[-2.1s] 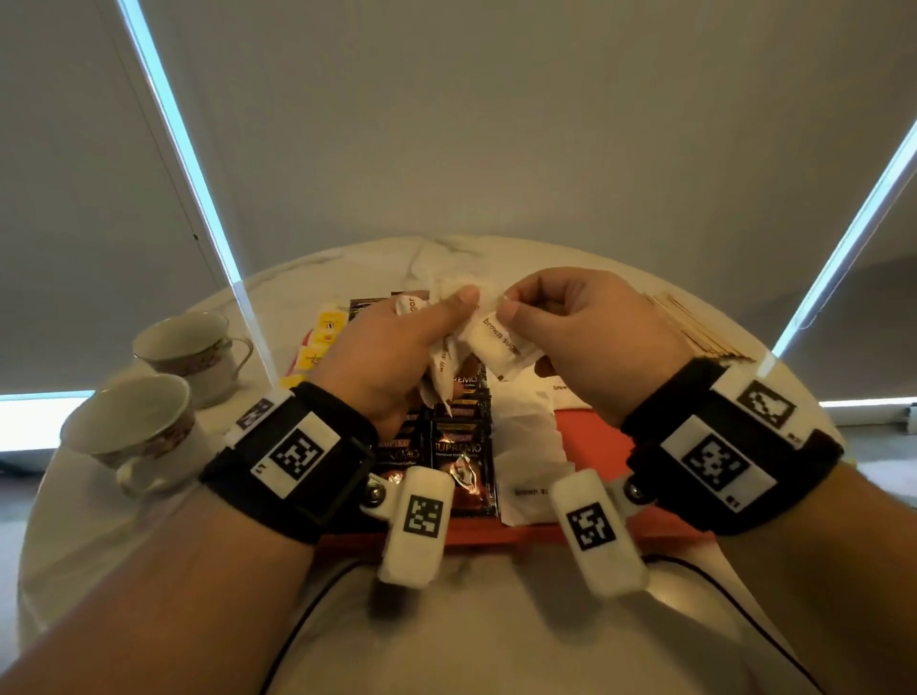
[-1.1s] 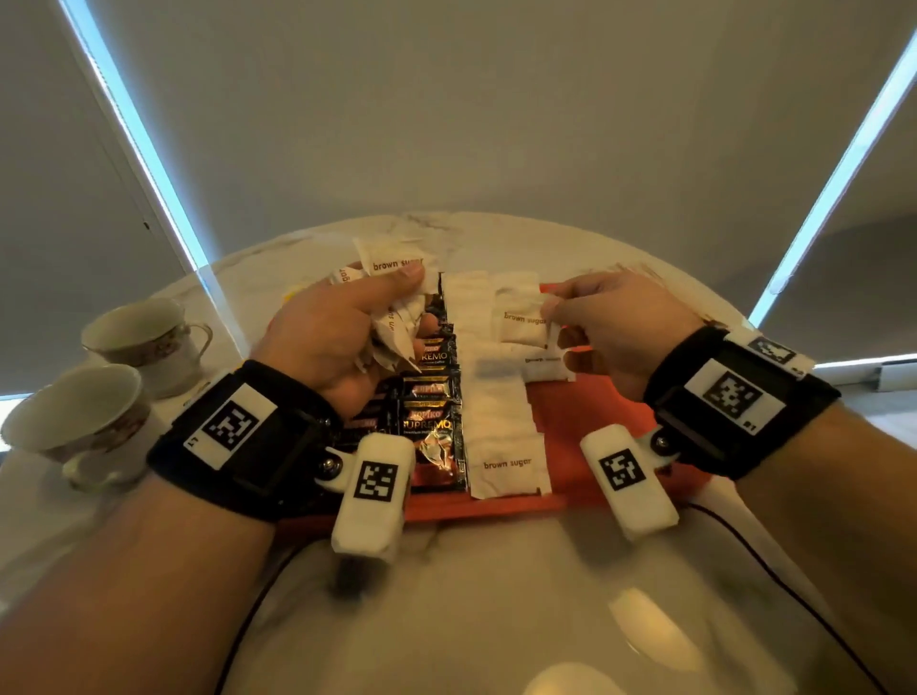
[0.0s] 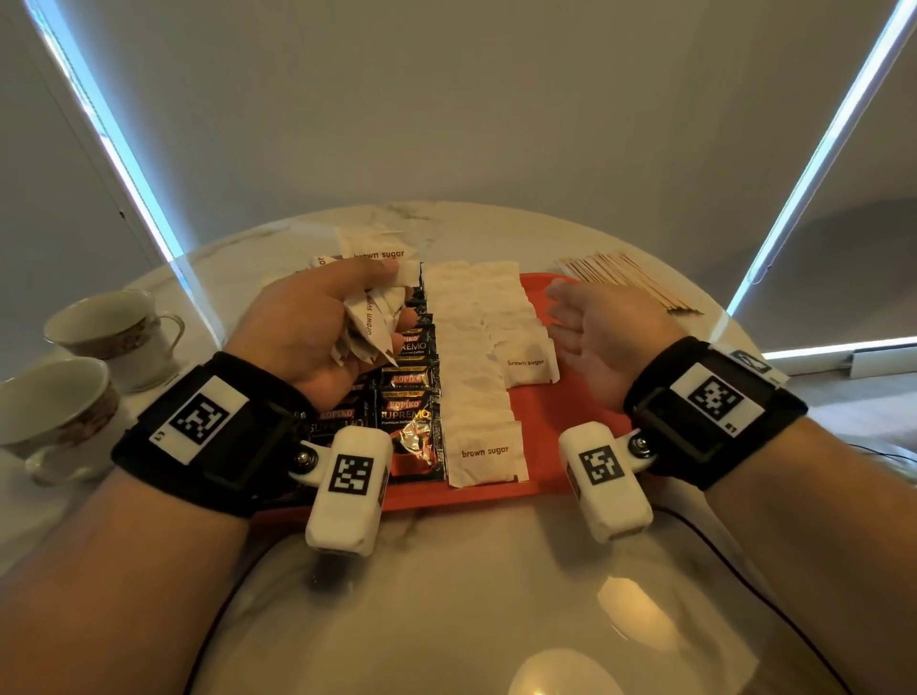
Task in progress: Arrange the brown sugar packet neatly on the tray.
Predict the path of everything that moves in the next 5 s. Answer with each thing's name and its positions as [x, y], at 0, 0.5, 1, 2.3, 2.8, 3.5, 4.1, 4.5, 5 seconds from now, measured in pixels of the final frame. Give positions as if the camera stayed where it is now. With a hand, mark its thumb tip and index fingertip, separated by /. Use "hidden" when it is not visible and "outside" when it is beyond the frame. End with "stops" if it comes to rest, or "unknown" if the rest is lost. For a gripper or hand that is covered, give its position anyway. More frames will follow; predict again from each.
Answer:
bunch of brown sugar packets: [372, 304] [389, 320] [371, 314] [384, 325] [441, 346] [431, 355] [428, 362] [421, 373] [419, 357]
white brown sugar packet: hidden [416, 267] [424, 268] [532, 367] hidden hidden hidden hidden [533, 375]
white brown sugar packet: hidden hidden hidden hidden hidden [478, 323] [493, 324] [490, 355] [519, 323]
left hand: [395, 264]/[399, 276] [425, 289]/[431, 281] [393, 251]/[395, 262] [408, 275]/[418, 279] [454, 303]/[467, 304] [460, 334]/[459, 308] [467, 344]/[458, 315] [469, 347]/[469, 321] [461, 332]/[450, 317]
right hand: [549, 287]/[549, 291] [434, 264]/[443, 279] [443, 291]/[444, 288] [548, 353]/[543, 354] [465, 346]/[467, 329] [493, 326]/[474, 304] [507, 304]/[495, 299] [490, 324]/[488, 296] [535, 309]/[527, 301]

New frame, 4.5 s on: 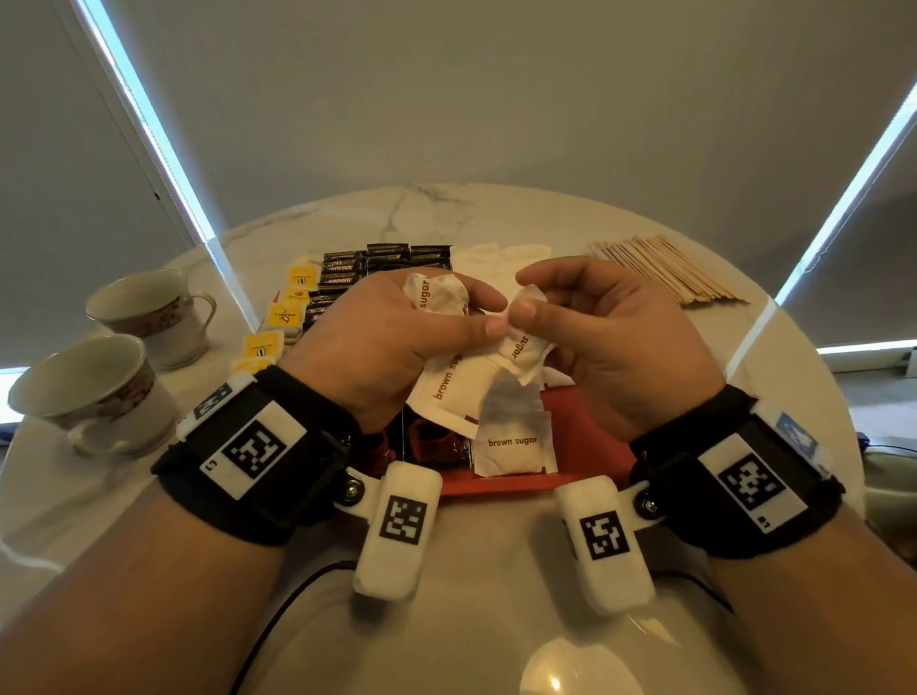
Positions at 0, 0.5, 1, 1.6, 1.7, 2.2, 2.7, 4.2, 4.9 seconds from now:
bunch of brown sugar packets: [449, 358] [447, 341] [423, 329] [423, 327] [424, 324] [428, 318] [412, 322] [402, 318] [400, 317]
white brown sugar packet: [523, 341] [553, 308] [569, 377] [572, 382] [572, 382] [572, 382] [572, 382] hidden hidden
white brown sugar packet: hidden hidden hidden hidden hidden [496, 278] [556, 322] [582, 394] [564, 388]
left hand: [500, 332]/[499, 305] [490, 317]/[480, 300] [464, 294]/[451, 278] [459, 287]/[446, 277] [458, 280]/[446, 270] [486, 318]/[474, 295] [461, 273]/[452, 284] [449, 262]/[440, 273] [448, 262]/[440, 272]
right hand: [522, 308]/[520, 279] [569, 294]/[561, 285] [577, 358]/[570, 350] [590, 285]/[581, 283] [540, 273]/[531, 280] [503, 294]/[510, 285] [577, 342]/[573, 328] [594, 376]/[602, 375] [571, 404]/[559, 422]

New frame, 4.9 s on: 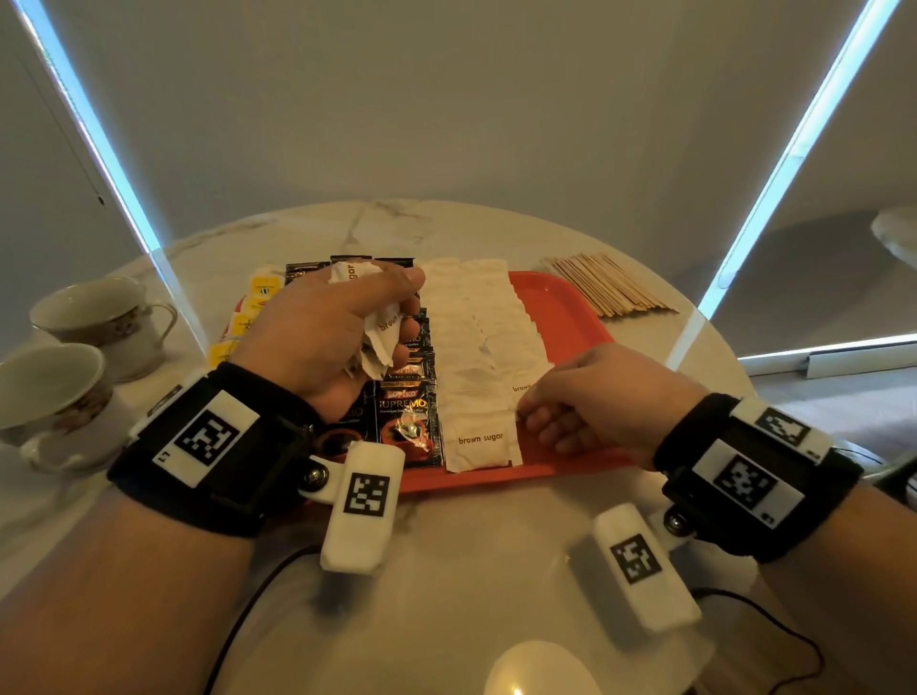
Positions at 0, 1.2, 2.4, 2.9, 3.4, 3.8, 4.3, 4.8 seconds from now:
bunch of brown sugar packets: [375, 324] [388, 322] [379, 327] [379, 329] [381, 334] [395, 336] [385, 332] [389, 331]
white brown sugar packet: hidden [448, 303] [531, 365] [544, 402] [525, 394] [534, 408] stops
left hand: [421, 272]/[414, 281] [434, 308]/[420, 282] [410, 271]/[412, 285] [414, 273]/[416, 286] [414, 280]/[420, 292] [420, 282]/[414, 293] [433, 294]/[428, 287] [441, 289]/[435, 281]
right hand: [533, 402]/[523, 419] [458, 285]/[458, 292] [541, 358]/[531, 351] [555, 391]/[544, 375] [521, 391]/[516, 401] [440, 329]/[446, 332] [433, 307]/[437, 301] [440, 301]/[445, 290]

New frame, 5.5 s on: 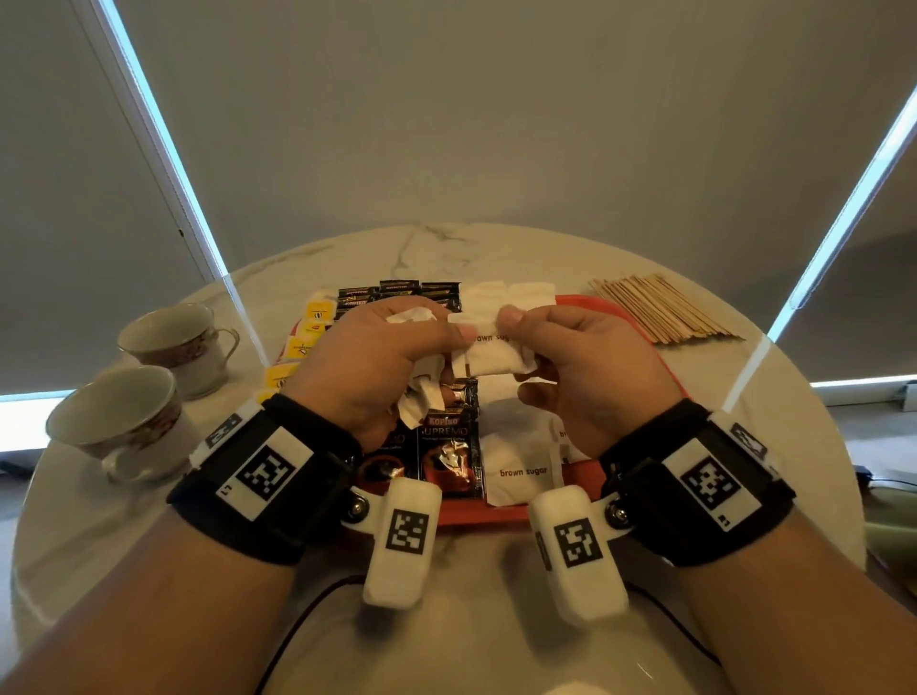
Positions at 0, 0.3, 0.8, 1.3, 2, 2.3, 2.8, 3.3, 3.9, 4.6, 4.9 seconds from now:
bunch of brown sugar packets: [421, 370] [424, 376] [414, 373] [411, 371] [412, 373] [412, 372] [431, 348] [412, 346] [406, 360] [392, 348] [417, 363]
white brown sugar packet: [491, 345] [503, 342] [589, 424] [594, 442] stops
white brown sugar packet: hidden hidden hidden hidden hidden hidden hidden [443, 316] [458, 306] [450, 308] [501, 328]
left hand: [472, 332]/[463, 328] [473, 331]/[471, 332] [460, 313]/[453, 320] [454, 309]/[450, 314] [457, 311]/[453, 319] [451, 315]/[450, 318] [436, 351]/[438, 302] [438, 274]/[447, 293] [437, 270]/[445, 301] [425, 281]/[426, 293] [456, 296]/[458, 306]
right hand: [500, 316]/[500, 334] [526, 338]/[522, 333] [616, 425]/[604, 418] [615, 431]/[608, 416] [625, 355]/[622, 357] [628, 346]/[618, 343] [498, 340]/[487, 318] [463, 287]/[460, 287] [480, 291]/[480, 298] [488, 302]/[494, 324] [513, 336]/[511, 326]

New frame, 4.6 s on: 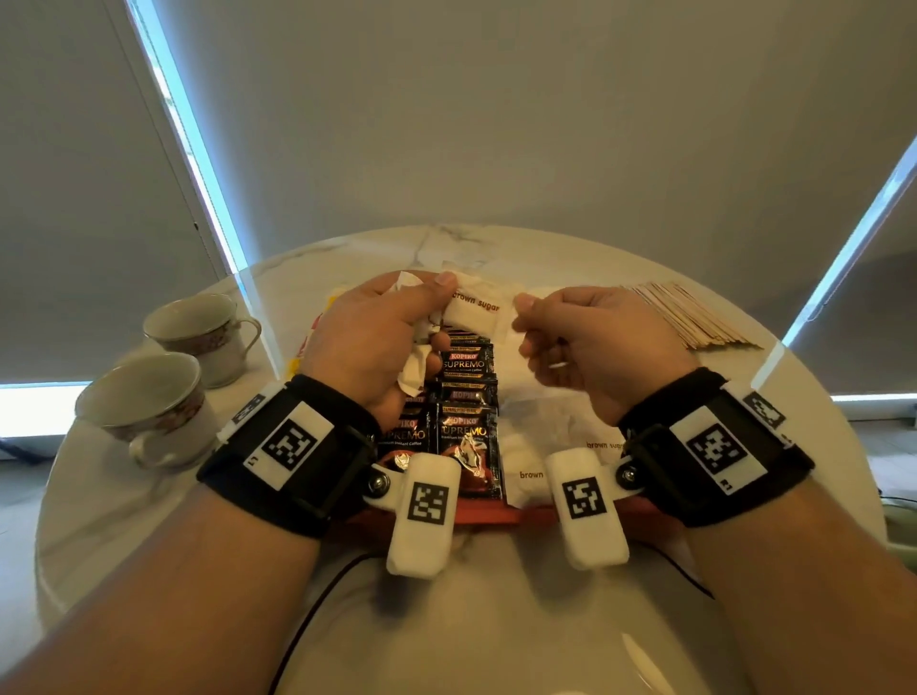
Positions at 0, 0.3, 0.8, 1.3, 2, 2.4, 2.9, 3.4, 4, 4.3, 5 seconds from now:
bunch of brown sugar packets: [415, 344] [439, 359] [429, 356] [430, 353] [460, 364] [453, 349] [478, 338] [454, 371] [448, 370] [441, 365] [431, 363]
white brown sugar packet: [477, 305] [527, 326] [621, 463] [605, 471] [618, 470] [618, 470] [618, 470] hidden hidden hidden hidden
white brown sugar packet: hidden hidden hidden hidden [483, 357] [525, 336] [548, 370] [618, 472] stops
left hand: [450, 278]/[451, 290] [482, 294]/[482, 304] [471, 299]/[470, 303] [450, 311]/[467, 305] [474, 331]/[503, 330] [517, 326]/[509, 319] [554, 382]/[532, 349] [511, 323]/[498, 331] [494, 319]/[494, 327] [479, 318]/[483, 320] [461, 313]/[469, 313]
right hand: [513, 301]/[517, 323] [536, 335]/[535, 325] [627, 446]/[617, 439] [606, 439]/[598, 452] [487, 385]/[497, 378] [551, 327]/[563, 321] [533, 385]/[543, 356] [620, 446]/[613, 441] [630, 401]/[614, 407] [653, 366]/[631, 368] [641, 302]/[618, 328]

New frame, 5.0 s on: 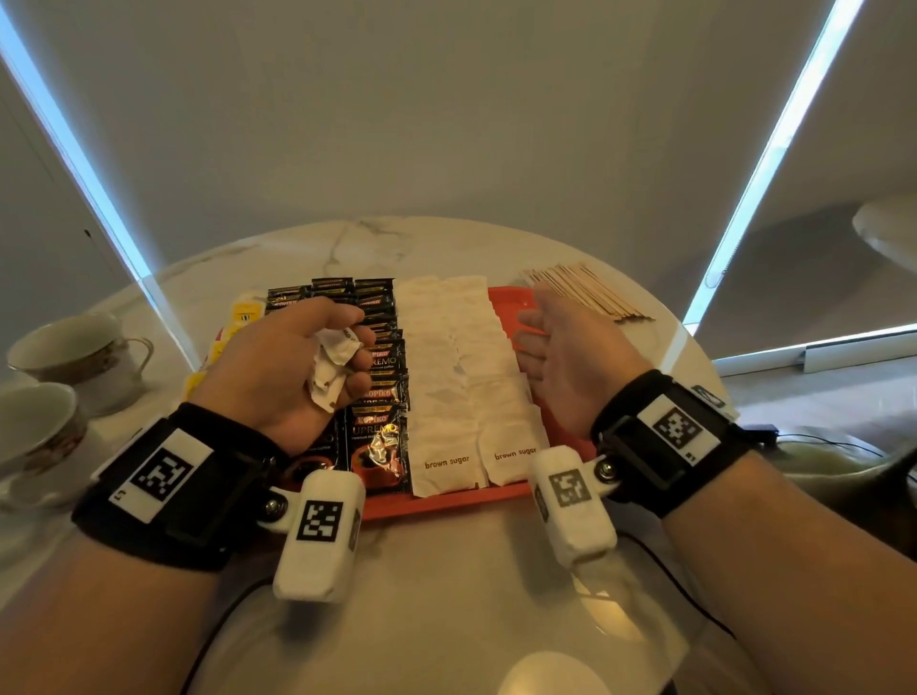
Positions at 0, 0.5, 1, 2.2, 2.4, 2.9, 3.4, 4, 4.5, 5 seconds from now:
bunch of brown sugar packets: [332, 367] [324, 353] [349, 335] [307, 367] [309, 342] [306, 362] [299, 358] [327, 354] [353, 363] [326, 369]
white brown sugar packet: hidden hidden hidden [360, 288] [374, 312] [435, 376] [436, 411] stops
left hand: [358, 314]/[367, 314] [338, 312]/[354, 303] [366, 299]/[385, 296] [358, 302]/[362, 298] [374, 327]/[371, 313] [333, 300]/[337, 303] [323, 298]/[325, 299] [320, 349]/[329, 303] [362, 323]/[377, 287] [344, 299]/[354, 297]
right hand: [532, 289]/[521, 314] [512, 254]/[502, 293] [499, 233]/[488, 276] [388, 286]/[399, 292] [386, 306]/[386, 303] [449, 371]/[443, 366] [446, 397]/[447, 401] [427, 378]/[418, 384] [365, 333]/[368, 312] [395, 303]/[399, 316]

